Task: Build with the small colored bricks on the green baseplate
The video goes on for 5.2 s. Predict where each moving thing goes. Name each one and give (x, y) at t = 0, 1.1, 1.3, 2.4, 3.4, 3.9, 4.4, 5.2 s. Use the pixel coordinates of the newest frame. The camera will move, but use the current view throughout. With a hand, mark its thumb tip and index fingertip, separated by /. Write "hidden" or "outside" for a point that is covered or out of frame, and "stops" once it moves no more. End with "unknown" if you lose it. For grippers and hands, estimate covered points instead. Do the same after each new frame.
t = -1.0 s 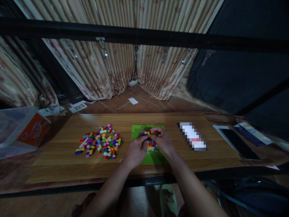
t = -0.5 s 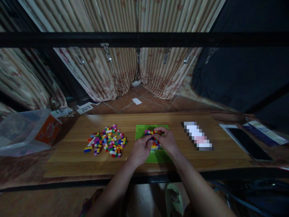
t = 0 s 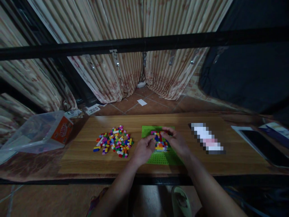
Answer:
long yellow brick: (131, 142) (131, 142) (129, 137) (154, 134) (157, 133) (156, 133) (154, 133) (152, 135)
left hand: (155, 140)/(157, 137) (130, 143)/(132, 139) (131, 140)/(131, 135) (154, 136)/(155, 138) (134, 138)/(136, 140) (131, 138)/(132, 141) (147, 136)/(148, 130) (150, 136)/(153, 134)
right hand: (161, 133)/(161, 129) (161, 141)/(157, 131) (160, 140)/(157, 131) (155, 136)/(153, 135) (159, 135)/(156, 132) (160, 135)/(157, 134) (158, 135)/(155, 134) (163, 131)/(161, 130)

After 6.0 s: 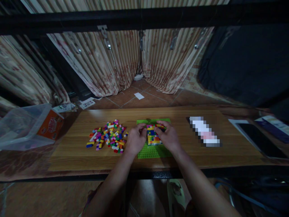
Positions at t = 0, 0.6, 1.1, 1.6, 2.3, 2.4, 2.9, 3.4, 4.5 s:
left hand: (146, 129)/(147, 125) (147, 128)/(148, 126) (148, 128)/(149, 126) (148, 128)/(149, 126) (148, 128)/(150, 126) (148, 128)/(150, 126) (148, 127)/(149, 126) (151, 126)/(150, 128) (126, 137)/(132, 136)

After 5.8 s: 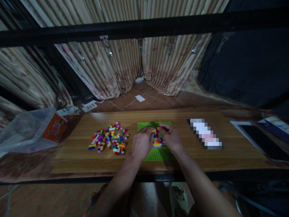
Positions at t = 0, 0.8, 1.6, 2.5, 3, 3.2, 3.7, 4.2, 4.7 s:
right hand: (160, 128)/(158, 125) (158, 129)/(156, 125) (158, 129)/(156, 126) (153, 133)/(148, 130) (153, 131)/(150, 130) (152, 132)/(150, 130) (155, 132)/(153, 132) (156, 132)/(155, 130) (156, 131)/(155, 130)

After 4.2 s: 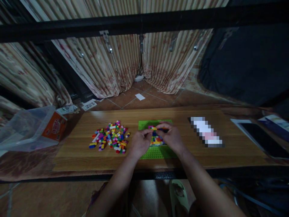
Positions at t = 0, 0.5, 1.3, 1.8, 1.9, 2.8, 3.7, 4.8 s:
small blue brick: hidden hidden hidden hidden hidden (142, 132) (149, 130) (152, 131)
left hand: (151, 133)/(155, 132) (152, 133)/(155, 132) (146, 133)/(149, 132) (121, 138)/(123, 135) (121, 138)/(123, 137) (140, 134)/(143, 134) (150, 133)/(151, 126) (147, 131)/(148, 125)
right hand: (157, 130)/(156, 129) (157, 129)/(156, 128) (157, 129)/(157, 128) (160, 126)/(159, 125) (160, 126)/(159, 125) (162, 125)/(161, 124) (162, 125)/(160, 125) (156, 128)/(157, 124)

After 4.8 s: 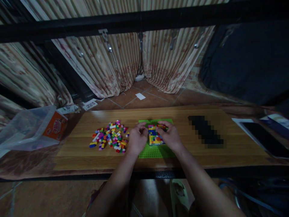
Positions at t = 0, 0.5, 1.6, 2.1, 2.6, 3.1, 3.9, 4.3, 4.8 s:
small yellow brick: hidden hidden hidden hidden hidden hidden (149, 128) (164, 120) (156, 131)
small pale pink brick: hidden hidden hidden hidden hidden hidden (148, 134) (142, 129) hidden
left hand: (147, 130)/(148, 124) (149, 131)/(149, 125) (150, 131)/(150, 127) (149, 131)/(150, 128) (126, 137)/(128, 136) (128, 136)/(130, 136) (150, 131)/(151, 130) (144, 127)/(144, 126) (152, 137)/(155, 135)
right hand: (156, 128)/(157, 123) (156, 130)/(154, 124) (155, 130)/(154, 125) (155, 130)/(155, 126) (157, 128)/(158, 125) (157, 128)/(158, 125) (151, 129)/(147, 127) (165, 122)/(163, 121) (158, 132)/(155, 133)

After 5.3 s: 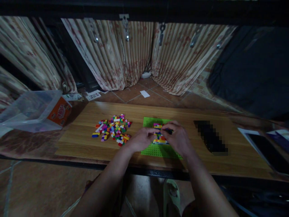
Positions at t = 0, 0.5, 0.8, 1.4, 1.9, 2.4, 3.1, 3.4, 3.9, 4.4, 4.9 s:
small yellow brick: (161, 131) (165, 126) (162, 132) (163, 131) (163, 130) hidden hidden hidden hidden hidden hidden
left hand: (157, 137)/(162, 132) (157, 137)/(162, 132) (158, 138)/(162, 132) (158, 138)/(162, 132) (158, 138)/(163, 134) (158, 137)/(161, 133) (158, 130)/(158, 125) (159, 130)/(159, 125) (160, 131)/(158, 130) (160, 132)/(159, 132) (159, 132)/(159, 136)
right hand: (162, 130)/(161, 130) (165, 128)/(166, 127) (163, 133)/(163, 132) (165, 130)/(163, 129) (165, 129)/(164, 129) (164, 129)/(164, 128) (159, 130)/(155, 126) (158, 131)/(154, 129) (159, 130)/(158, 128) (161, 129)/(158, 129) (162, 131)/(160, 131)

